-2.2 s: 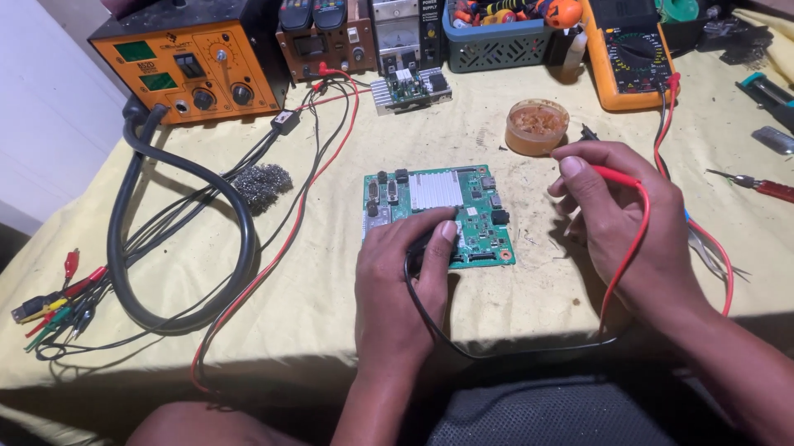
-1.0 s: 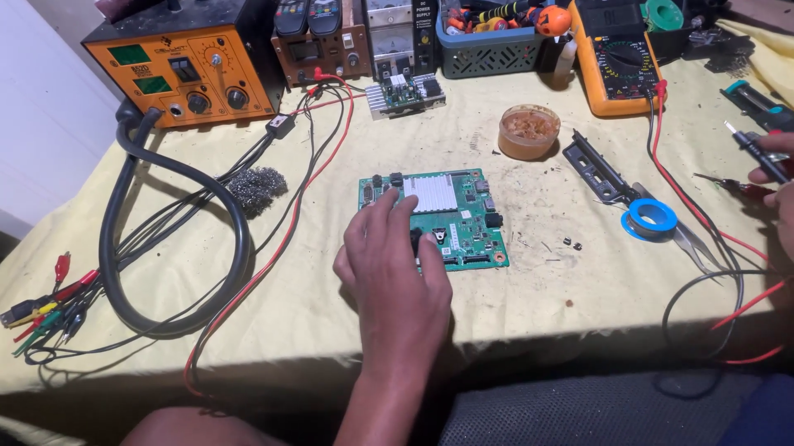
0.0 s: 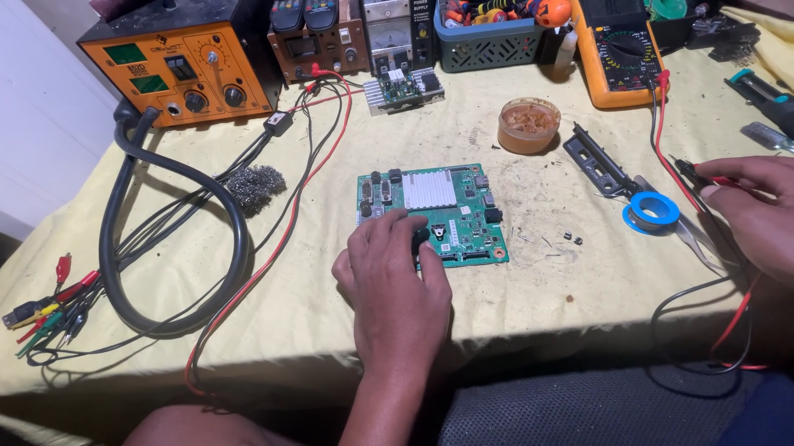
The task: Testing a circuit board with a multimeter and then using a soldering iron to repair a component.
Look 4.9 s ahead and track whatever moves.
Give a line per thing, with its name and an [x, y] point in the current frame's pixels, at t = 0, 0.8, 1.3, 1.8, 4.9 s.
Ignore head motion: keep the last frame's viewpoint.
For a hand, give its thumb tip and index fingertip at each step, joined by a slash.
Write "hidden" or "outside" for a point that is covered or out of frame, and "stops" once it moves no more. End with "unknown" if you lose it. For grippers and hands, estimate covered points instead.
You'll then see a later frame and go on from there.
left hand: [422, 250]/[428, 229] [425, 248]/[431, 228] [423, 245]/[428, 229] [423, 244]/[427, 226] [659, 227]/[660, 190]
right hand: [711, 185]/[701, 167] [779, 52]/[757, 51] [577, 239]/[576, 239] [582, 239]/[578, 250] outside

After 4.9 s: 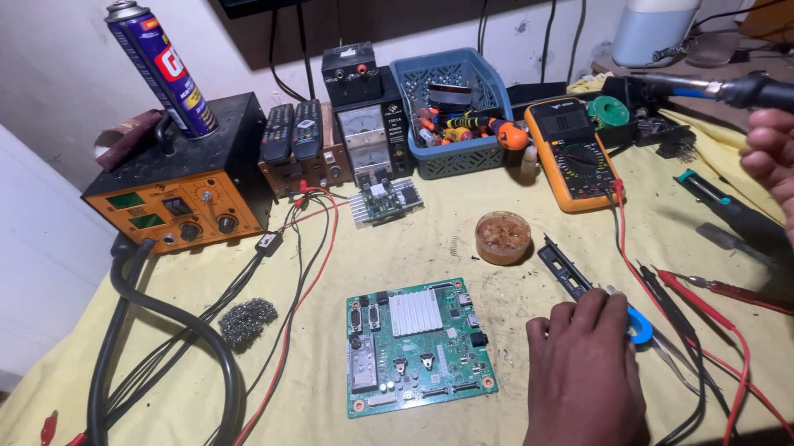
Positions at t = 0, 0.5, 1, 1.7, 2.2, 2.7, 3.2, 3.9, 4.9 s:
blue-handled soldering iron: [772, 94] [782, 136] [669, 263] [608, 342] [599, 349] [616, 382] [607, 413] [597, 422] [585, 421]
blue solder wire spool: [635, 325] [637, 333] [516, 353] [501, 409] [474, 425] [417, 394] [426, 396] stops
left hand: [628, 347]/[624, 308] [628, 353]/[625, 324] [523, 380]/[505, 327] [484, 429]/[488, 373] [504, 400]/[511, 411] [443, 372]/[437, 388] stops
right hand: [787, 108]/[763, 111] [793, 135]/outside [625, 264]/[606, 233] [543, 362]/[553, 308] [535, 371]/[550, 320] [560, 362]/[547, 334] [565, 397]/[553, 378] [554, 407]/[545, 389] [547, 409]/[536, 392]

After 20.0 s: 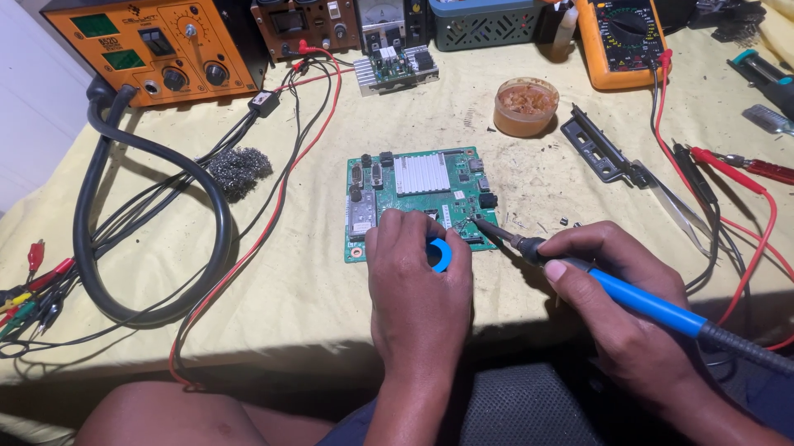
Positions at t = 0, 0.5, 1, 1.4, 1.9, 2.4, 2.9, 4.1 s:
blue-handled soldering iron: [597, 275] [597, 277] [596, 276] [651, 262] [638, 273] stops
right hand: [555, 268]/[547, 257] [558, 269]/[547, 258] [555, 268]/[546, 259] [608, 249]/[597, 237] [596, 260]/[582, 251] stops

